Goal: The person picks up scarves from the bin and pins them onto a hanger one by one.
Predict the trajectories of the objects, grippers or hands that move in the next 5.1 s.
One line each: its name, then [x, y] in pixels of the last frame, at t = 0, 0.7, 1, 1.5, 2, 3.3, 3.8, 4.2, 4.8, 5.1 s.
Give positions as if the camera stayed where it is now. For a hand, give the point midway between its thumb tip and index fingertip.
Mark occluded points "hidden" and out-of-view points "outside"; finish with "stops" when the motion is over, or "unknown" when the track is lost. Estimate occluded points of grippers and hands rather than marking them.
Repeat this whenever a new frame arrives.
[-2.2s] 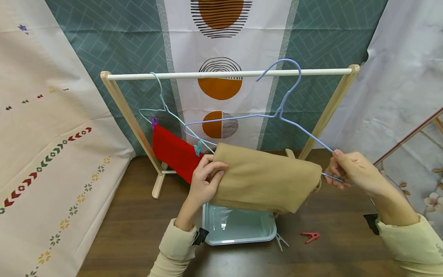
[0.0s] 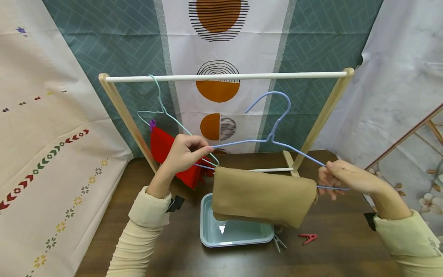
blue wire hanger: [271, 139] [269, 131] [263, 127] [260, 124] [260, 124] [257, 123] stops
tan fringed scarf: [263, 197] [263, 193] [258, 187] [258, 185] [258, 186] [256, 185] [255, 185] stops
red clothespin: [309, 238] [309, 238] [309, 238] [309, 238] [309, 238] [309, 238] [310, 240] [308, 238] [308, 227] [306, 221]
left hand: [208, 152] [205, 147] [200, 144] [199, 142] [199, 142] [197, 142] stops
right hand: [326, 177] [333, 155] [339, 163] [327, 185] [315, 202] [300, 237] [300, 244] [299, 242] [303, 228] [302, 222]

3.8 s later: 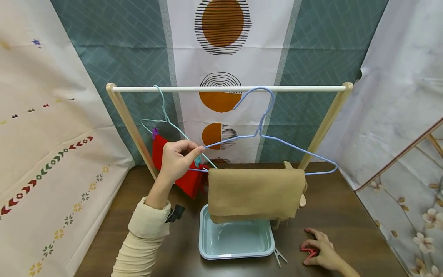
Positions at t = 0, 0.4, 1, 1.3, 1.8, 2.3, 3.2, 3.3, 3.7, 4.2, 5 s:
red clothespin: [311, 252] [309, 250] [309, 239] [307, 232] [308, 224] [308, 219] [299, 208] [297, 205] [290, 197] [280, 190] [261, 178]
right hand: [301, 257] [300, 254] [304, 240] [303, 233] [305, 225] [305, 222] [296, 212] [295, 209] [288, 200] [279, 191] [262, 170]

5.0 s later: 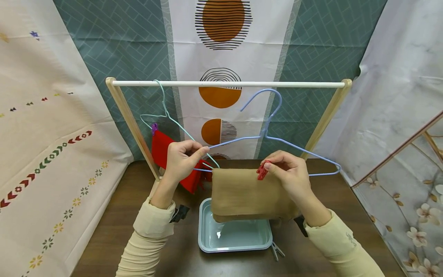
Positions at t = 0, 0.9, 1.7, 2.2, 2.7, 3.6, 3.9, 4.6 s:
blue wire hanger: [264, 135] [270, 135] [272, 133] [273, 136] [272, 136] [270, 138] [268, 136] [263, 132]
tan fringed scarf: [258, 194] [264, 194] [267, 195] [267, 197] [268, 196] [265, 197] [264, 195] [259, 190]
red clothespin: [262, 171] [232, 166] [227, 171] [228, 166] [229, 165] [227, 164] [225, 164] [220, 160]
right hand: [262, 165] [229, 160] [222, 164] [224, 165] [226, 160] [246, 167] [258, 172] [278, 189]

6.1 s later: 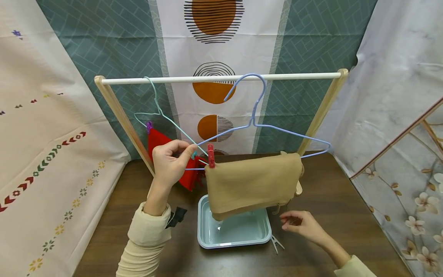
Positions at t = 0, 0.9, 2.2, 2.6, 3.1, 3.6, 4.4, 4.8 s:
grey clothespin: [276, 243] [276, 243] [283, 240] [284, 234] [287, 223] [293, 211] [303, 196] [304, 184]
right hand: [280, 223] [274, 243] [284, 240] [286, 234] [290, 224] [298, 212] [310, 194] [311, 183]

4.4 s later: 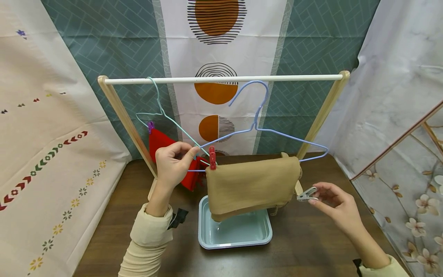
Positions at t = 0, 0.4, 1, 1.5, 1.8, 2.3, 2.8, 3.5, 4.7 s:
blue wire hanger: [255, 128] [255, 129] [256, 130] [258, 131] [258, 131] [256, 129] [257, 133] [258, 135] [261, 139]
grey clothespin: [307, 195] [308, 183] [306, 165] [300, 162] [298, 158] [301, 155] [300, 160] [302, 164] [309, 169]
left hand: [194, 151] [194, 151] [195, 152] [195, 152] [195, 152] [195, 153] [196, 154] [196, 156] [201, 156]
right hand: [312, 195] [312, 183] [311, 168] [301, 158] [299, 154] [302, 152] [313, 157] [309, 150] [324, 164]

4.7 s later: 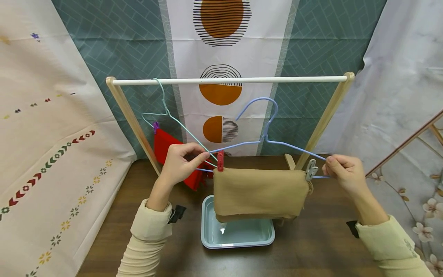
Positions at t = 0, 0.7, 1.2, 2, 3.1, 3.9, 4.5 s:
blue wire hanger: [264, 139] [279, 135] [285, 130] [290, 123] [284, 101] [268, 110] [268, 113]
tan fringed scarf: [260, 194] [270, 192] [274, 188] [277, 182] [276, 164] [269, 163] [265, 165]
red clothespin: [221, 162] [230, 154] [237, 147] [242, 139] [248, 119] [248, 123] [245, 126]
grey clothespin: [311, 170] [325, 172] [332, 171] [334, 167] [325, 152] [304, 152] [301, 157]
left hand: [205, 156] [182, 153] [148, 150] [125, 132] [130, 125] stops
right hand: [328, 165] [344, 168] [351, 167] [355, 163] [343, 148] [315, 150] [310, 155]

